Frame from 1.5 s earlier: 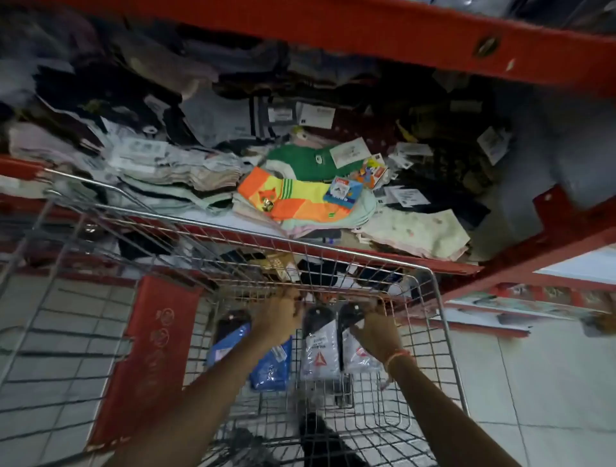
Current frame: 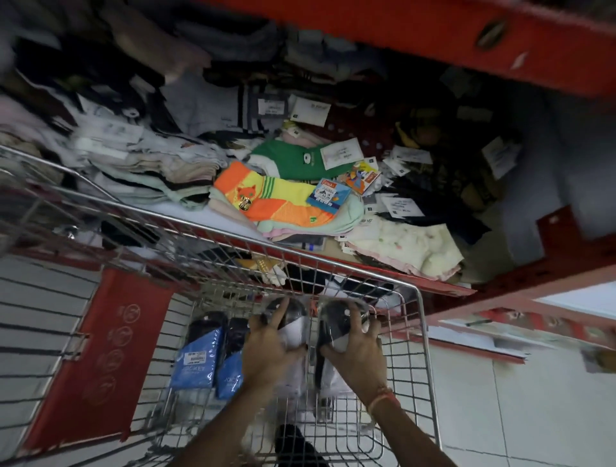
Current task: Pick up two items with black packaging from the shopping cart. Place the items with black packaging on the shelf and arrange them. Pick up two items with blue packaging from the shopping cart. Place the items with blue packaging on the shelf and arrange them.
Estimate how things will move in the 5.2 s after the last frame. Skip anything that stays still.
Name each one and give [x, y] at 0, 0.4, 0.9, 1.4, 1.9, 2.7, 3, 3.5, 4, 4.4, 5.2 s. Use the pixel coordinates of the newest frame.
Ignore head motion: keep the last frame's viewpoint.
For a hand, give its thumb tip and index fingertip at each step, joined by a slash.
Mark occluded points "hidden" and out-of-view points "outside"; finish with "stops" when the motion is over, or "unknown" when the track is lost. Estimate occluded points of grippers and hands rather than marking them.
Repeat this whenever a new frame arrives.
black and grey sock pack: [288, 345] [287, 272] outside outside outside outside stops
black and grey sock pack: [339, 347] [363, 288] outside outside outside outside stops
blue and black sock pack: [199, 352] [199, 352] [199, 352] [199, 352] [199, 352] [199, 352] [199, 352] [204, 349] [199, 366] [204, 379] [180, 323]
blue and black sock pack with hook: [232, 359] [232, 359] [232, 359] [232, 359] [232, 359] [232, 359] [232, 359] [237, 354] [245, 358] [257, 366] [244, 326]
left hand: [312, 347]/[285, 293] [316, 283]/[289, 201] unknown
right hand: [318, 345]/[353, 301] [337, 291]/[395, 227] unknown

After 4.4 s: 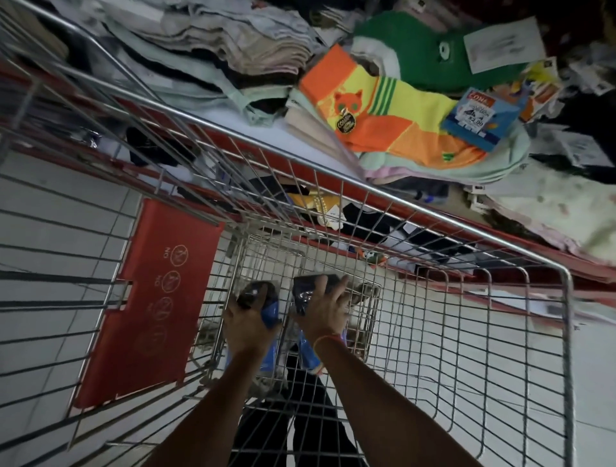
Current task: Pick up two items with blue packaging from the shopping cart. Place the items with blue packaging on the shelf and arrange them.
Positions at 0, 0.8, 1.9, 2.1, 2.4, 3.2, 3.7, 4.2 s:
blue and black sock pack: [256, 325] [256, 303] hidden hidden hidden hidden hidden hidden
blue and black sock pack with hook: [316, 322] [350, 311] hidden hidden hidden hidden hidden hidden
left hand: [280, 322]/[262, 286] [302, 301]/[258, 224] unknown
right hand: [293, 314]/[321, 275] [311, 299]/[372, 227] unknown

